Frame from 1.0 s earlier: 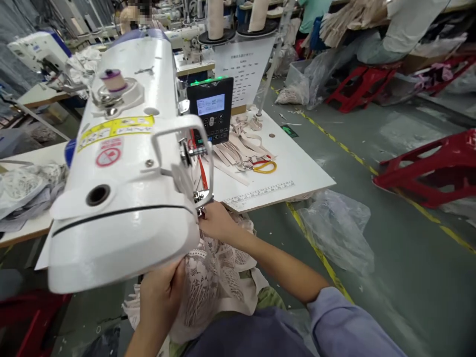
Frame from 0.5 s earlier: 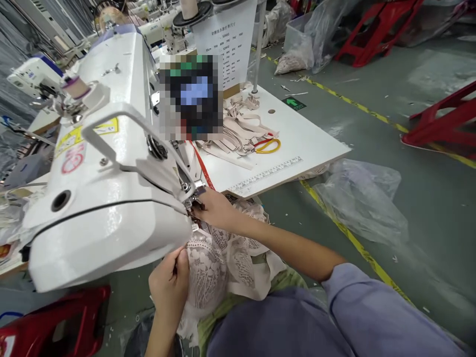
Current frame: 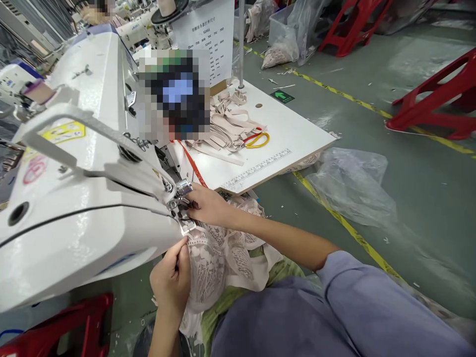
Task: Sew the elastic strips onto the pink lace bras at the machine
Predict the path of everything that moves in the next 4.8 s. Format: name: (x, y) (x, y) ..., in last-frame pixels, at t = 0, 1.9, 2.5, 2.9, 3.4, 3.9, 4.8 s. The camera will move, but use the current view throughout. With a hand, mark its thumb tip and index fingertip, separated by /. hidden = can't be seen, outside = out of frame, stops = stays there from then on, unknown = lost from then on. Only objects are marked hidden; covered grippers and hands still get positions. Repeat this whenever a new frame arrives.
pink lace bra: (208, 263) (231, 263) (230, 311) (220, 316) (225, 321) (223, 316) (216, 307)
pink elastic strip: hidden (247, 224) (220, 292) (215, 292) (212, 314) (208, 306) (206, 282)
left hand: (184, 248)/(187, 239) (193, 261)/(199, 259) (213, 298)/(219, 304) (203, 303)/(208, 289) (206, 307)/(215, 304) (200, 295)/(202, 306) (202, 281)/(209, 282)
right hand: (187, 209)/(183, 208) (252, 227)/(258, 225) (220, 301)/(217, 296) (225, 298)/(226, 297) (222, 314)/(222, 328) (214, 305)/(217, 316) (212, 282)/(206, 288)

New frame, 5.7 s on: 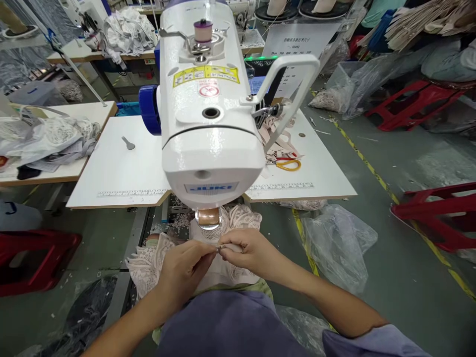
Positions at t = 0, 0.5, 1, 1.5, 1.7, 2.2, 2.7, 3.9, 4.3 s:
pink lace bra: (222, 270) (221, 268) (222, 251) (219, 247) (214, 246) (225, 244) (230, 234) (234, 232) (222, 233)
pink elastic strip: (219, 249) (217, 248) (214, 220) (211, 217) (209, 218) hidden hidden hidden hidden
left hand: (211, 252)/(216, 252) (212, 248)/(210, 256) (200, 230)/(202, 225) (191, 233)/(204, 218) (186, 232)/(205, 220) (199, 231)/(209, 215) (202, 225)/(208, 216) (199, 227)/(207, 214) (194, 224)/(194, 219)
right hand: (224, 250)/(221, 259) (223, 251)/(216, 253) (216, 222)/(220, 229) (213, 221)/(211, 215) (219, 222)/(209, 215) (223, 217)/(215, 205) (218, 204)/(209, 202) (221, 204)/(212, 192) (223, 210)/(222, 202)

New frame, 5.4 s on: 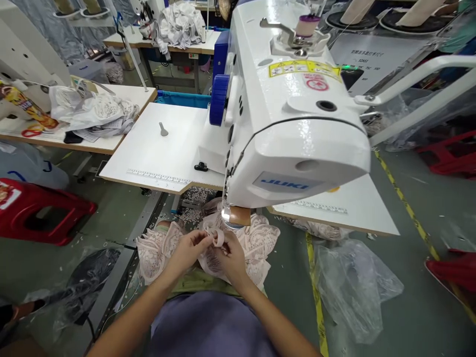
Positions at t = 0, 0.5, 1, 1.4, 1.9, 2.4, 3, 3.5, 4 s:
pink lace bra: (225, 260) (230, 265) (244, 261) (250, 259) (243, 263) (232, 262) (230, 261) (232, 259) (247, 263)
red and yellow scissors: (334, 188) (334, 188) (334, 188) (319, 186) (280, 277) (249, 263) (242, 263) (250, 268) hidden
left hand: (211, 237)/(212, 241) (213, 237)/(216, 245) (218, 235)/(211, 245) (231, 241)/(223, 254) (226, 231)/(227, 245) (222, 237)/(224, 248) (223, 232)/(221, 247) (219, 229)/(217, 243) (215, 228)/(220, 228)
right hand: (214, 243)/(212, 238) (217, 240)/(214, 227) (284, 198)/(274, 190) (318, 188)/(314, 177) (283, 286)/(276, 260) (248, 268)/(243, 251) (241, 274)/(238, 251) (249, 272)/(244, 256) unknown

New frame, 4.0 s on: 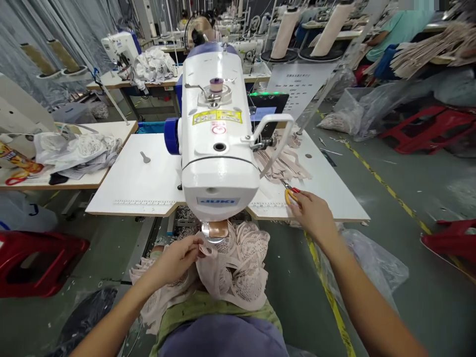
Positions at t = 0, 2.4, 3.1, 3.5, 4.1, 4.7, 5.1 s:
pink lace bra: (232, 278) (229, 247) (234, 247) (236, 245) (239, 256) (234, 271) (216, 282)
pink elastic strip: (206, 247) hidden hidden hidden (252, 250) (244, 278) (175, 242)
left hand: (198, 247)/(205, 245) (205, 236)/(209, 233) (215, 239)/(217, 234) (213, 240)/(217, 234) (227, 266)/(225, 250) (223, 276)/(223, 285) (176, 255)/(175, 272)

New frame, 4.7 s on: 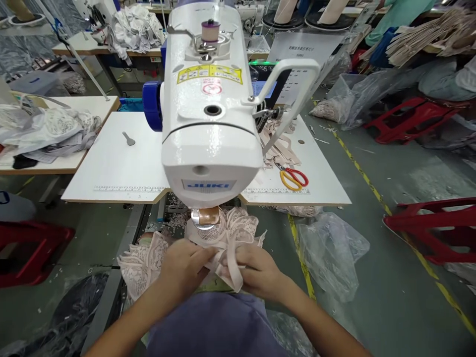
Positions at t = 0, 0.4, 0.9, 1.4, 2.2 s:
pink lace bra: (223, 258) (204, 268) (217, 283) (210, 278) (212, 278)
pink elastic strip: (233, 264) (161, 231) hidden hidden hidden
pink elastic strip: hidden hidden (255, 163) (249, 180) (221, 245)
left hand: (211, 263)/(212, 272) (163, 245)/(162, 262) (232, 275)/(227, 280) (217, 247)/(211, 256) (212, 254)/(201, 268)
right hand: (232, 274)/(223, 268) (263, 276)/(260, 273) (239, 209)/(237, 209) (248, 190)/(251, 188) (216, 254)/(209, 252)

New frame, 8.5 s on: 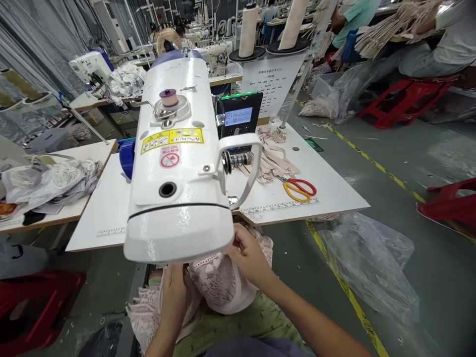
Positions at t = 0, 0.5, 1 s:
pink lace bra: (219, 281) (221, 276) (236, 297)
left hand: (178, 258)/(189, 255) (175, 256)/(183, 246) (177, 267)/(189, 259)
right hand: (224, 240)/(222, 239) (223, 243)/(221, 237) (223, 256)/(222, 249)

